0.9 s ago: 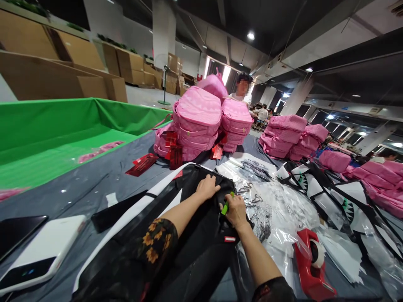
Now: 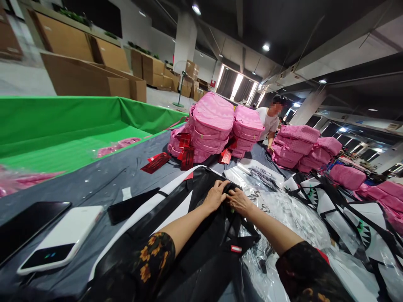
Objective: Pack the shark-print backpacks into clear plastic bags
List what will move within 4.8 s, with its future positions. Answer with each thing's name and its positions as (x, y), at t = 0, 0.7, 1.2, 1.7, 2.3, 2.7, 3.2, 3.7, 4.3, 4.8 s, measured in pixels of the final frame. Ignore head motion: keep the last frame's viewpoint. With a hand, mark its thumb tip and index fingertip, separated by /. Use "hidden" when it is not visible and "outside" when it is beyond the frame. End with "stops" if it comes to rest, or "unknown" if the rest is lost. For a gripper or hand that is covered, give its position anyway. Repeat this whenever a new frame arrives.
green marker pen: hidden hidden (232, 204) (232, 203) (231, 203) (249, 191) (234, 194) (233, 193) (233, 193) (228, 209)
left hand: (223, 194)/(229, 184) (227, 215)/(220, 212) (225, 212)/(218, 211) (225, 212)/(217, 210) (225, 214)/(216, 212) (224, 215)/(219, 211) (225, 214)/(219, 211) (225, 215)/(218, 212) (225, 214)/(219, 212) (224, 215)/(221, 215)
right hand: (229, 202)/(229, 205) (227, 202)/(226, 205) (233, 201)/(228, 202) (231, 200)/(226, 200) (229, 199)/(225, 199) (243, 185)/(241, 187) (227, 193)/(228, 192) (226, 193)/(228, 194) (226, 193)/(227, 195) (230, 208)/(224, 205)

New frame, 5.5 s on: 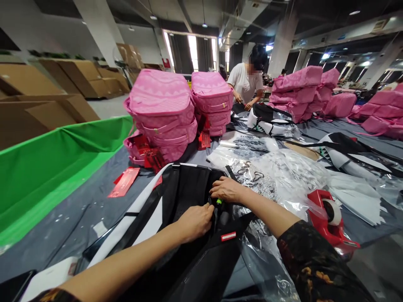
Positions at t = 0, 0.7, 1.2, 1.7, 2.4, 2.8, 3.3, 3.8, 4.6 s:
green marker pen: (219, 202) (217, 198) (216, 195) (216, 190) (215, 188) (215, 184) (214, 183) (214, 187) (219, 238)
left hand: (208, 219)/(211, 215) (215, 221)/(214, 213) (207, 224)/(213, 212) (207, 225)/(211, 218) (208, 223)/(211, 217) (207, 224)/(212, 219) (206, 225)/(212, 219) (208, 227)/(215, 217) (198, 232)/(226, 225)
right hand: (214, 198)/(215, 199) (215, 199)/(218, 199) (208, 189)/(210, 187) (209, 192)/(211, 194) (208, 191)/(211, 194) (208, 187)/(212, 191) (208, 189)/(211, 193) (206, 191)/(213, 195) (203, 233)/(209, 244)

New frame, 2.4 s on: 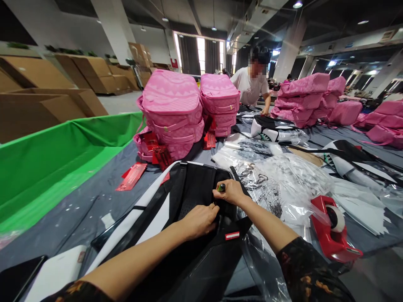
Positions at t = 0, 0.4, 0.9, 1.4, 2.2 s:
green marker pen: (220, 189) (220, 184) (219, 184) (219, 188) (227, 237)
left hand: (212, 223)/(215, 218) (211, 224)/(215, 219) (210, 225)/(216, 219) (211, 226)/(218, 217) (209, 229)/(232, 225)
right hand: (214, 191)/(216, 195) (214, 187)/(216, 192) (213, 189)/(216, 193) (211, 191)/(217, 196) (212, 230)/(217, 242)

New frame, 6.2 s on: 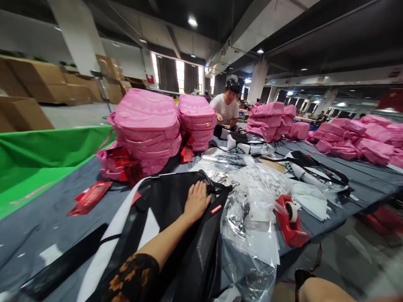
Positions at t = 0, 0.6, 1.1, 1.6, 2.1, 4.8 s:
black and white backpack: (167, 242) (167, 242) (167, 242) (167, 242) (167, 242) (157, 212)
left hand: (210, 196)/(208, 185) (186, 189)/(178, 180) (183, 198)/(181, 184) (183, 198)/(182, 183) (185, 196)/(180, 182) (149, 191)/(144, 181)

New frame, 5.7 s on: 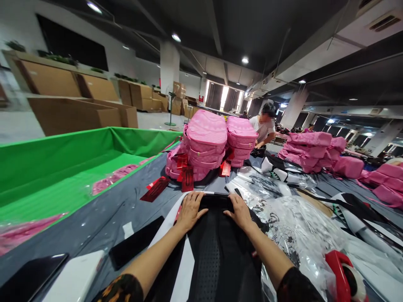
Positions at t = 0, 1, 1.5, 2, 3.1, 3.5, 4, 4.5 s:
black and white backpack: (208, 250) (210, 262) (214, 266) (201, 272) (199, 287) (206, 265) (206, 248) (208, 246)
left hand: (205, 207)/(206, 194) (217, 206)/(221, 197) (247, 212)/(250, 201) outside (206, 208)/(204, 210) (216, 203)/(210, 200) (220, 221)/(215, 205) (223, 214)/(221, 201)
right hand: (224, 211)/(225, 196) (263, 213)/(267, 224) (256, 199)/(261, 199) (220, 195)/(226, 190) (223, 217)/(224, 211) (222, 205)/(225, 201) (234, 200)/(229, 193) (231, 199)/(226, 190)

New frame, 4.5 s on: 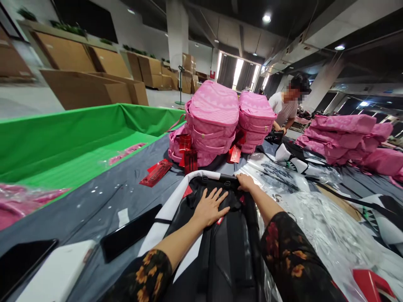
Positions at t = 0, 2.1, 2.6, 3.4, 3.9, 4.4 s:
black and white backpack: (211, 239) (214, 228) (213, 238) (200, 267) (198, 261) (184, 291)
clear plastic bag: hidden hidden hidden (298, 250) (302, 260) (246, 228)
left hand: (229, 206)/(228, 191) (182, 288)/(202, 273) outside (225, 252)/(225, 223) (223, 260)/(225, 229) (244, 290)/(240, 267)
right hand: (240, 189)/(235, 178) (208, 252)/(202, 240) outside (242, 232)/(237, 216) (271, 209)/(269, 217) (239, 167)/(238, 162)

